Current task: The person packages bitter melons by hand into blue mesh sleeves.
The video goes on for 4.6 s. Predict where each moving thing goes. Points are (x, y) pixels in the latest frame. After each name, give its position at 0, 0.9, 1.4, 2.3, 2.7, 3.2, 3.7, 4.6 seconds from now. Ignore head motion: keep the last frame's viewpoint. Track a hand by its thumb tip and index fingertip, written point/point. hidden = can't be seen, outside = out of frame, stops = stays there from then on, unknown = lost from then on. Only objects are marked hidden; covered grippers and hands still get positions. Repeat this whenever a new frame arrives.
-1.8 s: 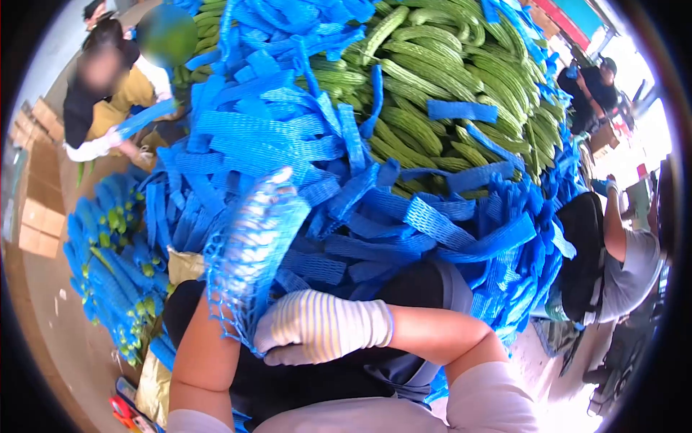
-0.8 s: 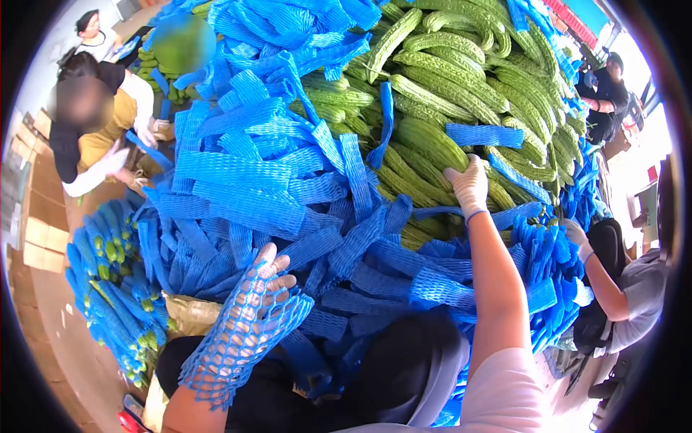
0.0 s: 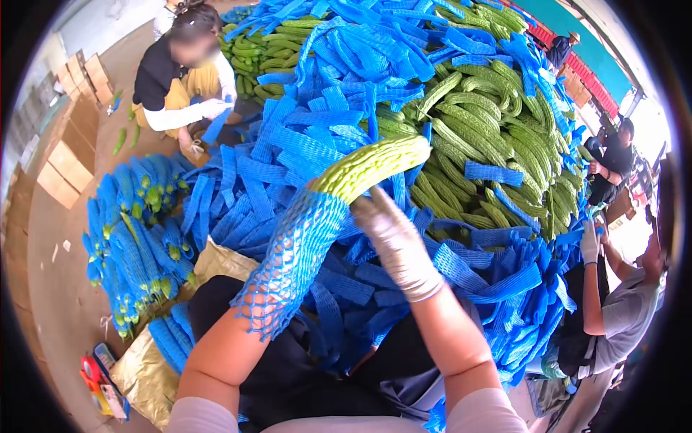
blue mesh sleeve: (292, 260) (346, 240) (338, 278) (340, 211) (360, 206) (378, 236) (353, 268) (126, 342)
green bitter melon: (362, 171) (348, 234) (341, 271) (351, 202) (355, 206) (376, 228) (351, 252) (129, 344)
left hand: (327, 201)/(332, 189) (336, 264)/(341, 241) (358, 287)/(372, 256) (306, 240)/(320, 221) (291, 218)/(310, 207) (327, 248)/(335, 256) (277, 199)/(278, 192) (94, 323)/(116, 313)
right hand: (375, 219)/(371, 188) (394, 192)/(396, 197) (367, 227)/(369, 226) (373, 217)/(372, 201) (427, 191)/(420, 195) (414, 218)/(366, 216) (419, 264)/(335, 251) (382, 246)/(376, 221)

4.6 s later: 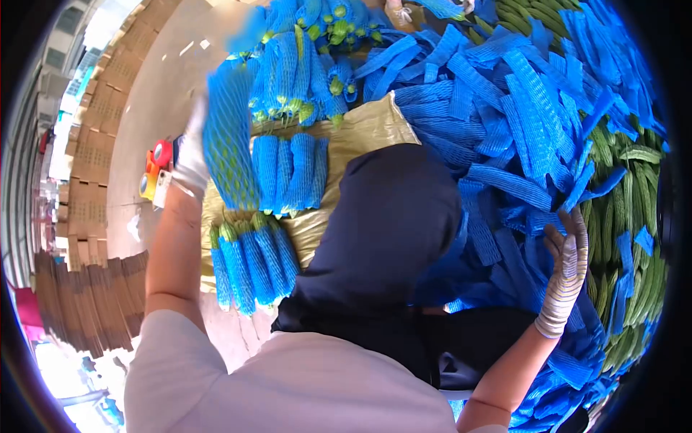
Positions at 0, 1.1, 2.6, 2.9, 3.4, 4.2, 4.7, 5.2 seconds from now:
blue mesh sleeve: hidden (504, 205) (588, 200) (585, 200) (562, 197) (555, 180) (527, 178) (533, 172)
left hand: (204, 97)/(241, 101) (486, 117)/(503, 93) (588, 275)/(592, 257) (554, 195)/(553, 186) (531, 197)/(548, 187) (580, 178)/(588, 171) (546, 197)/(563, 158) (544, 203)/(565, 170)
right hand: (578, 239)/(575, 210) (522, 214)/(521, 210) (582, 199)/(577, 188) (554, 206)/(560, 201) (537, 224)/(540, 212) (502, 257)/(495, 240) (627, 194)/(634, 192) (626, 195)/(637, 194)

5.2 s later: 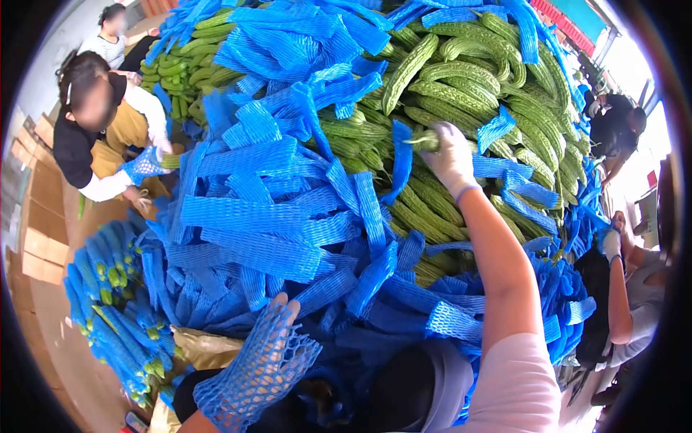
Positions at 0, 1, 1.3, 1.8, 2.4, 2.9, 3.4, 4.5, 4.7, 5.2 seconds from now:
blue mesh sleeve: (257, 370) (263, 397) (327, 366) (311, 393) (122, 420) (181, 425) (176, 419) hidden hidden hidden
green bitter melon: (429, 141) (294, 298) (327, 366) (312, 396) (130, 424) (186, 429) (180, 422) hidden hidden hidden
blue mesh sleeve: hidden hidden hidden hidden hidden hidden hidden (289, 318) (289, 318) (297, 351)
left hand: (308, 355)/(296, 305) (252, 344)/(281, 321) outside/(294, 415) (243, 430)/(252, 392) (126, 423)/(122, 412) (190, 430)/(175, 423) (188, 430)/(174, 423) (270, 359)/(256, 321) (273, 341)/(262, 304) (272, 374)/(279, 348)
right hand: (424, 146)/(436, 125) (295, 389)/(301, 388) (390, 269)/(391, 272) (311, 414)/(309, 346) (340, 384)/(335, 336) (318, 380)/(324, 352) (316, 373)/(318, 351) (295, 332)/(300, 300) (286, 338)/(288, 304) (319, 318)/(319, 302)

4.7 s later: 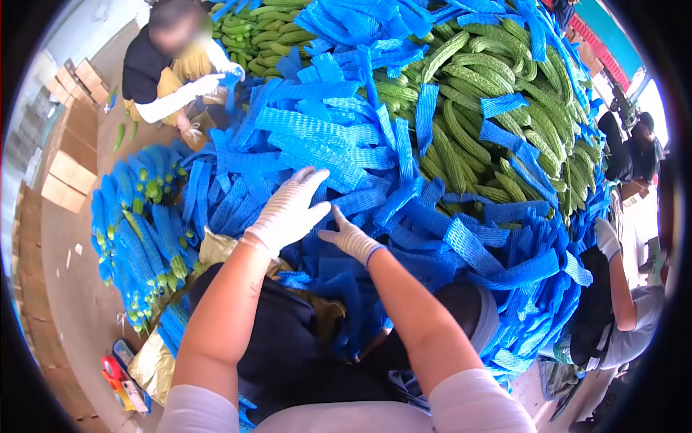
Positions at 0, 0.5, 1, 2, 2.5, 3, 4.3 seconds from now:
blue mesh sleeve: (357, 202) (351, 192) (351, 202) (403, 187) (355, 170) (336, 203) (294, 235)
left hand: (323, 206)/(322, 173) (328, 206)/(341, 182) (352, 205)/(353, 196) (336, 193)/(343, 181) (321, 188)/(331, 176) (334, 210)/(343, 189) (328, 178)/(314, 163)
right hand: (319, 240)/(325, 215) (373, 167)/(369, 169) (346, 216)/(361, 167) (351, 204)/(356, 194) (341, 231)/(344, 219) (316, 270)/(313, 256) (451, 173)/(463, 171)

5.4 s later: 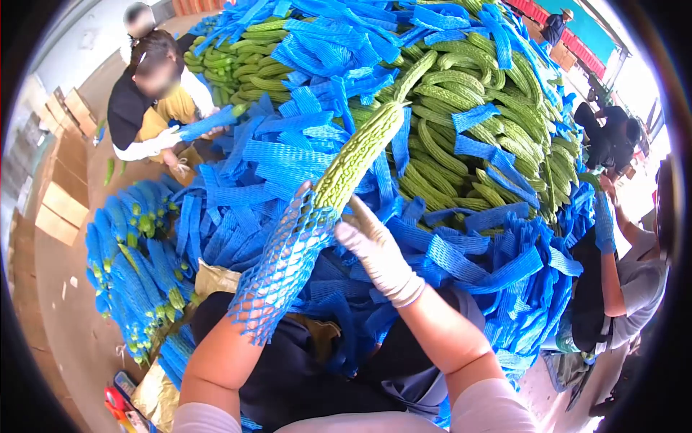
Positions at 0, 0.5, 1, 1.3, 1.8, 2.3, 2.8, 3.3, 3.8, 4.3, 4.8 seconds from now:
blue mesh sleeve: (281, 265) (325, 237) (363, 227) (322, 262) (295, 268) (272, 300) (263, 313) (243, 303) (153, 362) (172, 373) hidden
green bitter melon: (355, 160) (325, 237) (365, 232) (318, 255) (300, 274) (276, 302) (266, 314) (247, 303) (156, 365) (175, 377) hidden
left hand: (319, 217)/(312, 192) (311, 265)/(318, 246) (302, 264)/(319, 265) (291, 239)/(287, 217) (256, 251)/(291, 245) (169, 320)/(200, 295) (166, 322)/(175, 310) (236, 322)/(250, 324) (149, 358)/(157, 354) (182, 385)/(169, 383) (158, 302)/(157, 287)
right hand: (348, 221)/(344, 198) (375, 184)/(377, 184) (366, 211)/(346, 210) (311, 278)/(314, 225) (359, 256)/(318, 225) (267, 304)/(257, 281) (291, 326)/(290, 304) (267, 304)/(270, 296) (258, 288)/(250, 262) (307, 278)/(303, 257) (290, 277)/(283, 265)

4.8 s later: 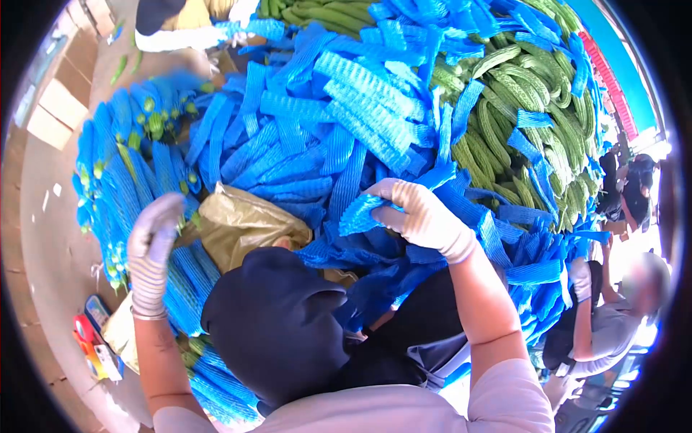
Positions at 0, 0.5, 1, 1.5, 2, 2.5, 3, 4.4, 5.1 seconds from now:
blue mesh sleeve: (373, 208) (454, 175) (468, 157) (439, 159) (449, 161) (447, 175) (394, 190) (417, 202) (403, 207)
green bitter melon: hidden hidden hidden hidden hidden hidden (478, 162) (498, 181) (415, 192)
left hand: (174, 226)/(176, 204) (440, 171)/(441, 163) (460, 161)/(461, 153) (432, 191)/(436, 171) (419, 144)/(430, 137) (463, 166)/(472, 153) (426, 162)/(423, 141) (481, 209)/(470, 161) (409, 202)/(418, 189)
right hand: (375, 219)/(366, 203) (460, 191)/(477, 161) (466, 181)/(465, 160) (443, 173)/(447, 166) (447, 185)/(444, 180) (428, 259)/(417, 253) (485, 163)/(484, 160) (537, 205)/(553, 178) (457, 157)/(454, 157)

